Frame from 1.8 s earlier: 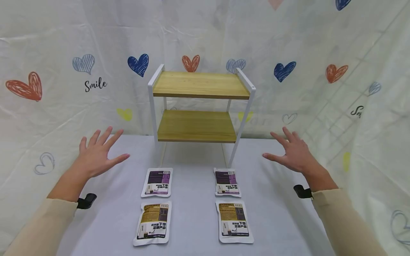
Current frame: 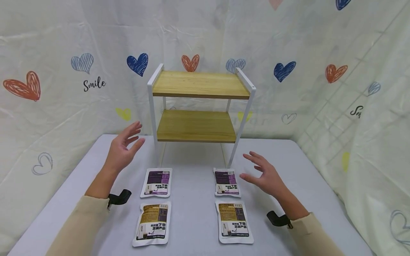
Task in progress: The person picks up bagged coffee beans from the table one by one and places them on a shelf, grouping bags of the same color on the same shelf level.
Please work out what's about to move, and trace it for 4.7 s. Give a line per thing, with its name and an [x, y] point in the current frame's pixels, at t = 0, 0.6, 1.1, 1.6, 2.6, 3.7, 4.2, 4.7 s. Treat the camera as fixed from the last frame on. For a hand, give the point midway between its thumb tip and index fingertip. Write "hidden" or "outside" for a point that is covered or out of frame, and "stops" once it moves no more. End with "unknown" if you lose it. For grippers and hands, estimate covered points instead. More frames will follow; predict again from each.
left hand: [147, 131] [153, 125] [153, 121] [154, 120] [159, 119] stops
right hand: [247, 166] [240, 171] [235, 177] [233, 177] [231, 180] stops

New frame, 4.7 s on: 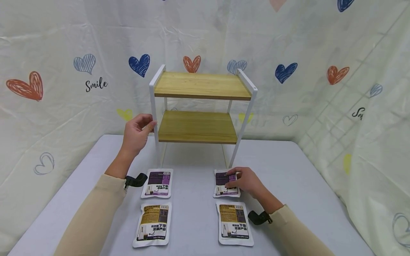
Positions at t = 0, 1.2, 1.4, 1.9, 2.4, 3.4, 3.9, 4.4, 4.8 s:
purple and white coffee bag: [226, 183] [226, 182] [226, 182] [225, 181] [225, 179] [223, 175] [223, 170] [222, 166] [223, 161]
right hand: [232, 181] [231, 180] [231, 180] [230, 179] [230, 177] [229, 172] [229, 169] [228, 164] [229, 159]

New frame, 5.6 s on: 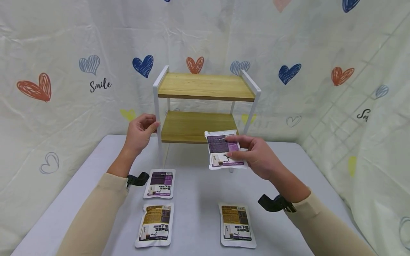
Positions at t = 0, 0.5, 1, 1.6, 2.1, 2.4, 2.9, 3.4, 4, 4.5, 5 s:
purple and white coffee bag: [225, 150] [226, 141] [227, 132] [229, 121] [229, 112] [230, 107] [230, 100] [229, 97] [228, 96] stops
right hand: [232, 148] [232, 138] [233, 129] [237, 117] [237, 108] [238, 102] [239, 96] stops

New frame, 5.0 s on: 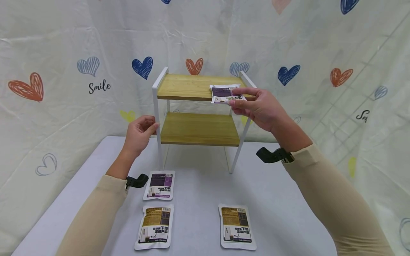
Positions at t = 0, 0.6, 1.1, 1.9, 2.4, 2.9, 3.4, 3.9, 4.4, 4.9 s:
right hand: [236, 95] [237, 94] [238, 93] [239, 93] [239, 92] [238, 91] [237, 92] [235, 102] [227, 122] [216, 138]

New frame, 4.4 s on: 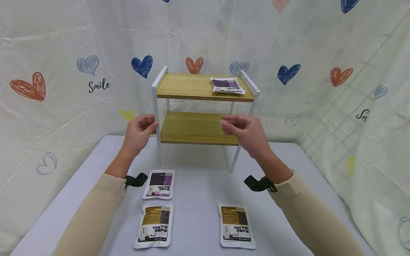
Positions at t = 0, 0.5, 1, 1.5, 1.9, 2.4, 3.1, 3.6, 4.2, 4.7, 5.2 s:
right hand: [227, 121] [215, 137] [201, 151] [186, 163] [178, 172] [172, 178] [167, 181] [166, 182] [165, 184] stops

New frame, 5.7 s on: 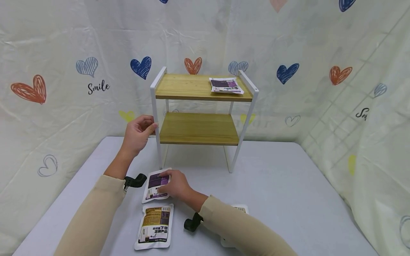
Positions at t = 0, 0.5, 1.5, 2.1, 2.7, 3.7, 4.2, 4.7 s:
purple and white coffee bag: [157, 186] [158, 186] [163, 184] [167, 181] [171, 175] [177, 169] [179, 164] [180, 161]
right hand: [163, 185] [163, 184] [170, 182] [174, 180] [179, 173] [185, 165] [188, 160] [189, 158]

